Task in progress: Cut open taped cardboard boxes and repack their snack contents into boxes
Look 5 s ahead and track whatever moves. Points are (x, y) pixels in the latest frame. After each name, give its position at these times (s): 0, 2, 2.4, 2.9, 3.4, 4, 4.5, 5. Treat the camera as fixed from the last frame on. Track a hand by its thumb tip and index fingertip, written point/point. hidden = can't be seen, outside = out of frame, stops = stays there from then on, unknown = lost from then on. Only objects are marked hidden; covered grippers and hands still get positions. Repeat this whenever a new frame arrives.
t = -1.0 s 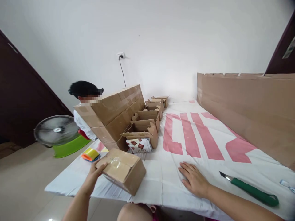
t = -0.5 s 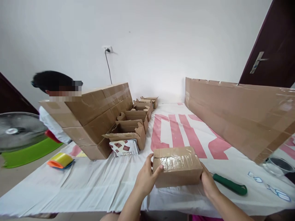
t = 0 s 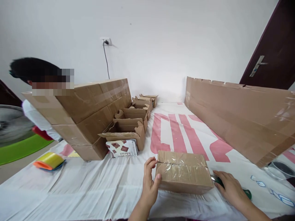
green utility knife: (228, 186) hidden (231, 180) (225, 181) stops
clear tape strip with blue-white label: hidden hidden hidden hidden (154, 170) (155, 171) (173, 211) (183, 214)
left hand: (158, 173)/(157, 162) (158, 169)/(158, 158) (159, 177)/(158, 189) (160, 180)/(161, 189) (155, 174)/(155, 163) (156, 174)/(154, 174) (157, 216)/(160, 215) (178, 215)/(175, 212)

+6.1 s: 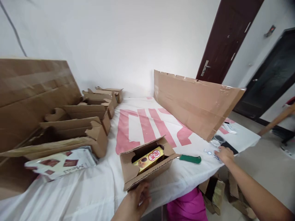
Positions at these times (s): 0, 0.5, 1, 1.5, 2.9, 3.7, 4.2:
small brown cardboard box: (147, 165) (147, 165) (151, 167) hidden (100, 187) (39, 196) (39, 196)
yellow snack box: (149, 158) (149, 158) (148, 161) (140, 160) (156, 137) (154, 161) (156, 160)
left hand: (148, 199)/(151, 189) (118, 190)/(120, 193) (126, 184)/(128, 177) unknown
right hand: (215, 148)/(217, 147) (185, 142)/(183, 141) (159, 166)/(151, 155) (147, 166)/(144, 152) (169, 142)/(168, 129) (163, 163)/(165, 148) (165, 165)/(166, 155)

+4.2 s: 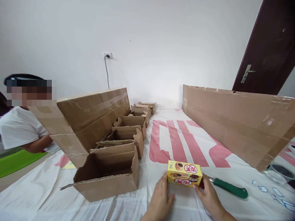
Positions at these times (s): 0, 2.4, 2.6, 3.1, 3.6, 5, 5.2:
yellow snack box: (184, 174) (171, 152) (176, 159) (170, 170) (167, 178) hidden (95, 207)
left hand: (169, 198)/(167, 174) (168, 163)/(162, 153) (165, 169)/(163, 163) (157, 169)/(153, 167) (156, 181)/(146, 169) unknown
right hand: (195, 183)/(196, 172) (177, 160)/(178, 152) (179, 164)/(180, 156) (177, 172)/(179, 157) (181, 165)/(177, 163) (170, 193)/(167, 190) (171, 191)/(168, 190)

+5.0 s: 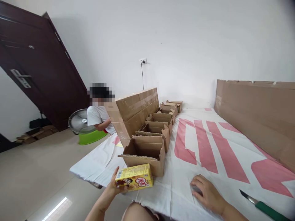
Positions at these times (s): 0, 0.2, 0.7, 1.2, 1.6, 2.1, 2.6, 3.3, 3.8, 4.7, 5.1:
small brown cardboard box: (144, 156) (144, 156) (155, 153) (157, 155) (157, 155) (157, 156) (160, 155) (160, 156) (161, 156) (160, 160) (160, 161)
yellow snack box: hidden (135, 177) (147, 174) (150, 174) (151, 179) stops
right hand: (195, 192)/(191, 188) (195, 190)/(192, 188) (194, 189)/(191, 188) (194, 188)/(192, 189) (194, 187)/(192, 188) (194, 187)/(192, 188) (193, 187)/(191, 188) (192, 187)/(191, 188) (192, 186)/(191, 188) (147, 157)/(144, 155) (147, 159)/(146, 158)

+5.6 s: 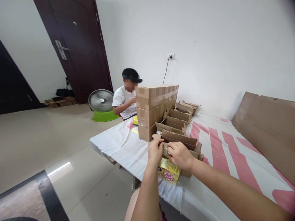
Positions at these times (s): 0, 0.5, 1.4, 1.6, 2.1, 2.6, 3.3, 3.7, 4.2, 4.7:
right hand: (168, 155)/(167, 152) (170, 154)/(167, 147) (172, 148)/(171, 148) (173, 145)/(171, 144) (168, 143)/(168, 144) (169, 147)/(166, 146) (170, 154)/(169, 152) (166, 154)/(165, 154) (168, 152)/(166, 150) (174, 150)/(173, 150)

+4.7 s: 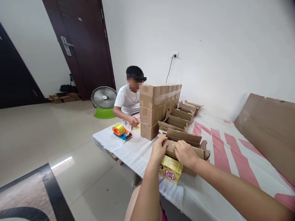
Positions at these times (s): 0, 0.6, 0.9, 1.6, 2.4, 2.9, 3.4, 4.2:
left hand: (166, 144)/(168, 138) (167, 144)/(169, 138) (168, 145)/(170, 139) (170, 149)/(172, 138) (171, 149)/(173, 139) (171, 149)/(173, 138) (171, 145)/(173, 140) (172, 145)/(174, 140)
right hand: (176, 149)/(175, 149) (175, 149)/(174, 150) (177, 148)/(177, 148) (177, 148)/(177, 148) (183, 147)/(183, 147) (185, 142)/(185, 147) (180, 143)/(180, 145) (195, 146)/(195, 148)

